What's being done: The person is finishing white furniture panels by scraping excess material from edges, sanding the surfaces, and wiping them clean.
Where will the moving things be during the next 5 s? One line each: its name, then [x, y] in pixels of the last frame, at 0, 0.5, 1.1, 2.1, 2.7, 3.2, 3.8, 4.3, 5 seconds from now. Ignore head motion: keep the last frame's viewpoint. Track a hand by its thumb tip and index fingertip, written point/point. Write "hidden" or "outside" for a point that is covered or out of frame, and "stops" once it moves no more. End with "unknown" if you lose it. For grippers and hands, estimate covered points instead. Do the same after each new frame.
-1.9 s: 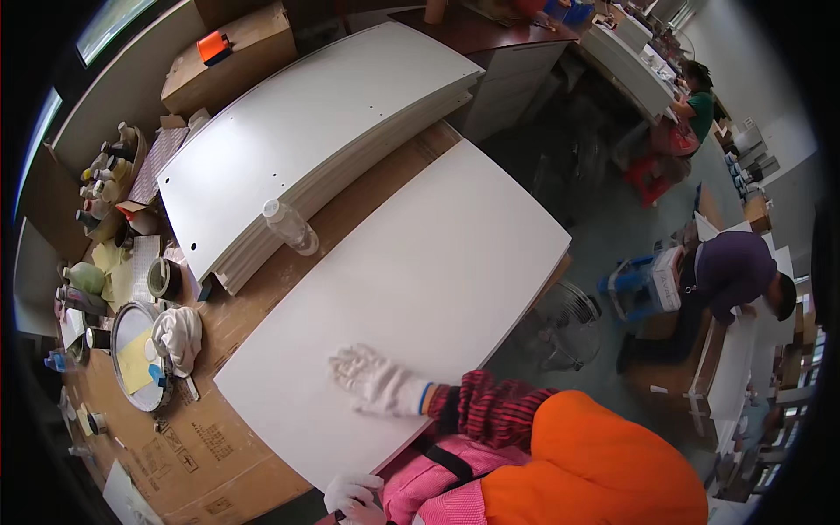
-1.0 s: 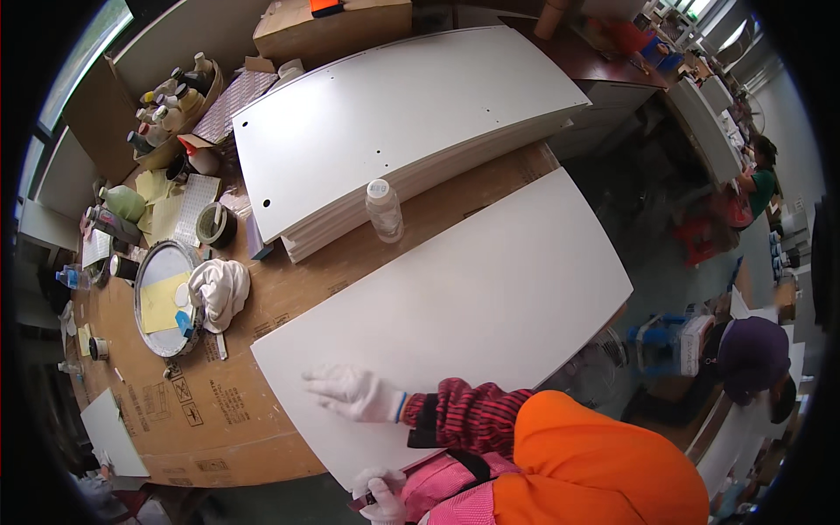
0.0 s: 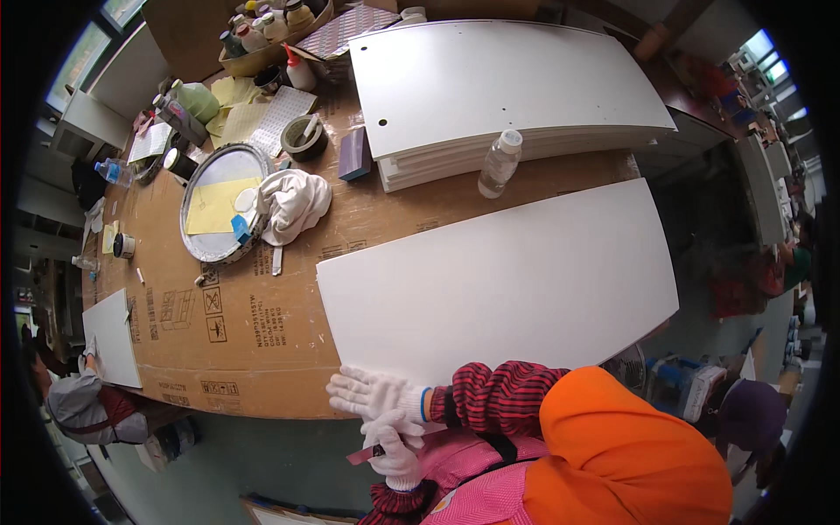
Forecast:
small metal scraper blade: [364, 455] [430, 341] [547, 283] [561, 210] [579, 201] [590, 207] [592, 199] [577, 201] [666, 220]
left hand: [379, 427]/[397, 414] [458, 346]/[456, 341] [567, 307]/[548, 305] [414, 314]/[415, 334] [413, 315]/[415, 334] [410, 316]/[412, 336] [411, 316]/[413, 335] [409, 316]/[411, 337] [376, 321]/[370, 324]
right hand: [367, 412]/[336, 393] [589, 261]/[592, 229] [557, 289]/[543, 282] [567, 218]/[563, 210] [591, 209]/[588, 194] [596, 218]/[594, 204] [592, 213]/[591, 198] [572, 214]/[571, 209] [672, 201]/[661, 206]

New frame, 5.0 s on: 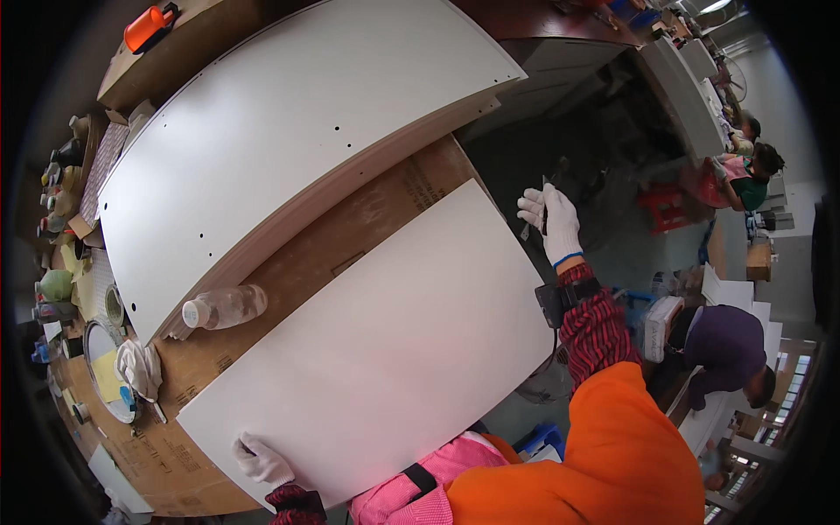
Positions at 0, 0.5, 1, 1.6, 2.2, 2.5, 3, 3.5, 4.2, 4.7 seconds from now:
white furniture panel with groove: [387, 354] [363, 370] [261, 427] [287, 442] [355, 425] [333, 458] [313, 457] stops
small metal scraper blade: [545, 210] [512, 165] hidden hidden hidden [368, 289] hidden hidden hidden hidden
left hand: [243, 438]/[245, 435] [238, 455]/[229, 461] [132, 499]/[140, 466] outside/[167, 499] [281, 510]/[295, 511] [254, 497]/[238, 495] [254, 467]/[232, 480] [251, 469]/[232, 479] [253, 474]/[231, 478] [250, 467]/[232, 471]
right hand: [548, 183]/[535, 190] [517, 161]/[516, 177] [674, 75]/[647, 70] [709, 173]/[696, 183] [556, 332]/[557, 322] [370, 298]/[374, 282] [234, 430]/[228, 421] [222, 426]/[213, 414] [218, 432]/[206, 420] [209, 420]/[201, 408]

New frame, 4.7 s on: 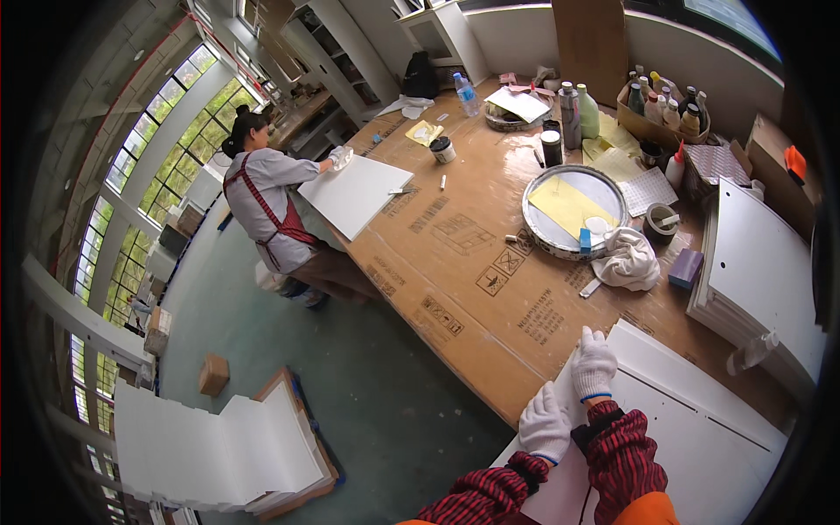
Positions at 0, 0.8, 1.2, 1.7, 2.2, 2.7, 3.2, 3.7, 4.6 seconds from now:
small metal scraper blade: hidden hidden [720, 411] [736, 428] [744, 420] hidden hidden hidden hidden
left hand: [562, 403]/[545, 382] [557, 400]/[544, 382] [547, 396]/[536, 378] [532, 399]/[520, 380] [549, 394]/[541, 375] [559, 388]/[547, 373] [558, 393]/[545, 376] [668, 438]/[678, 406] [666, 439]/[674, 408]
right hand: [586, 344]/[592, 332] [706, 403]/[711, 396] [717, 417]/[724, 411] [734, 433]/[738, 425] [745, 426]/[748, 422] [747, 404]/[749, 395] [749, 425]/[750, 420] [721, 434]/[724, 428] [737, 455]/[743, 443]

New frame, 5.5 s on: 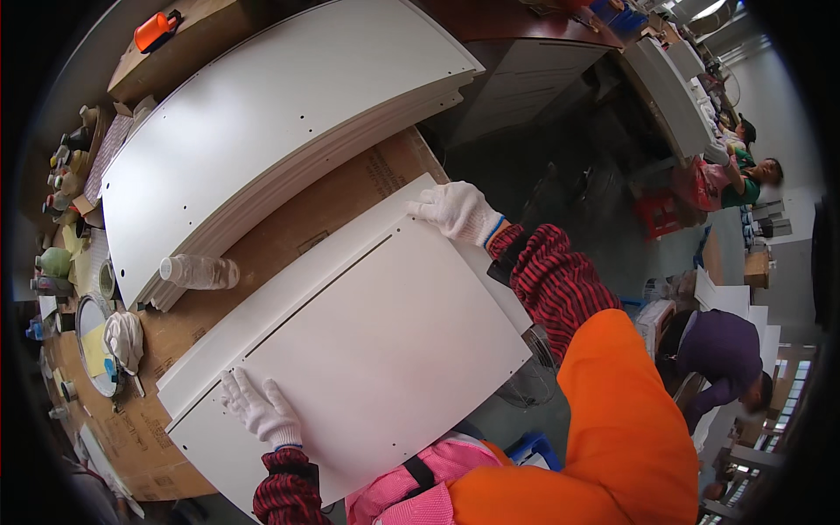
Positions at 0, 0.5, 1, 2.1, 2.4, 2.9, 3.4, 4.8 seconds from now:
left hand: [265, 385]/[235, 370] [257, 382]/[229, 369] [273, 374]/[241, 360] [272, 498]/[262, 494] [255, 507]/[267, 493] [256, 486]/[274, 479] stops
right hand: [424, 218]/[413, 208] [525, 359]/[513, 355] [529, 352]/[525, 340] [408, 362]/[395, 362] [398, 358]/[385, 359] [373, 384]/[358, 383] [360, 385]/[344, 380] [343, 387]/[325, 378]

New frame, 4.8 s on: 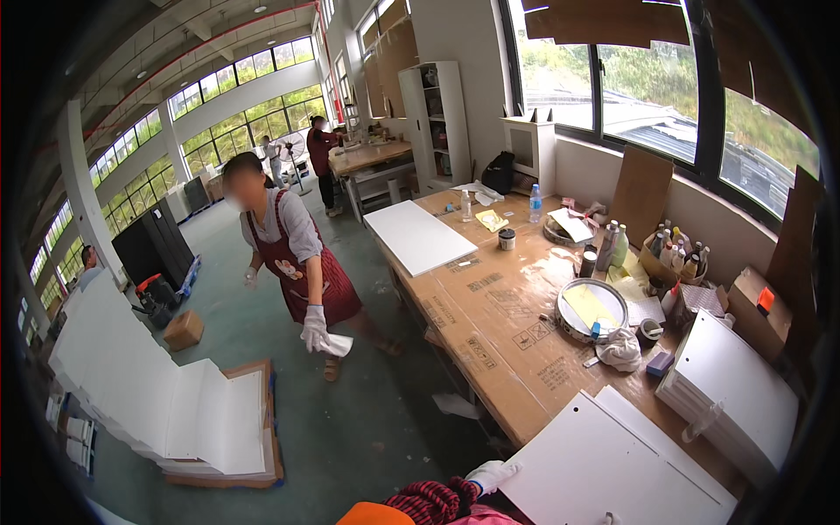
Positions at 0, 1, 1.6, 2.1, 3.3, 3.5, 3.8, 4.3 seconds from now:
left hand: [521, 464]/[509, 478] [522, 465]/[510, 480] [523, 465]/[512, 479] [521, 468]/[511, 482] [485, 466]/[498, 491] [481, 469]/[499, 491] [454, 475]/[472, 495] [427, 474]/[437, 489]
right hand: outside/[611, 514] outside/[610, 515] outside/[611, 515] outside/[610, 518] [587, 407]/[589, 402] [571, 426]/[569, 417] [505, 493]/[508, 491] [515, 486]/[506, 479]

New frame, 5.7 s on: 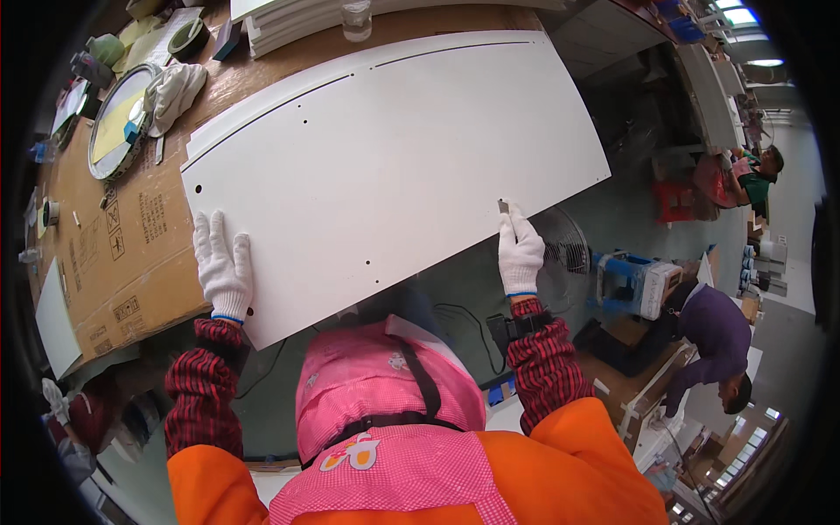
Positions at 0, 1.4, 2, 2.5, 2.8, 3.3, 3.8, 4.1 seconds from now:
small metal scraper blade: [503, 206] hidden [532, 204] [453, 185] [430, 192] [358, 252] [435, 174] [364, 183]
right hand: [505, 218]/[511, 202] [286, 369]/[284, 364] [527, 209]/[536, 202] [456, 202]/[463, 187] [436, 207]/[437, 191] [373, 257]/[360, 240] [437, 188]/[440, 172] [371, 198]/[373, 183]

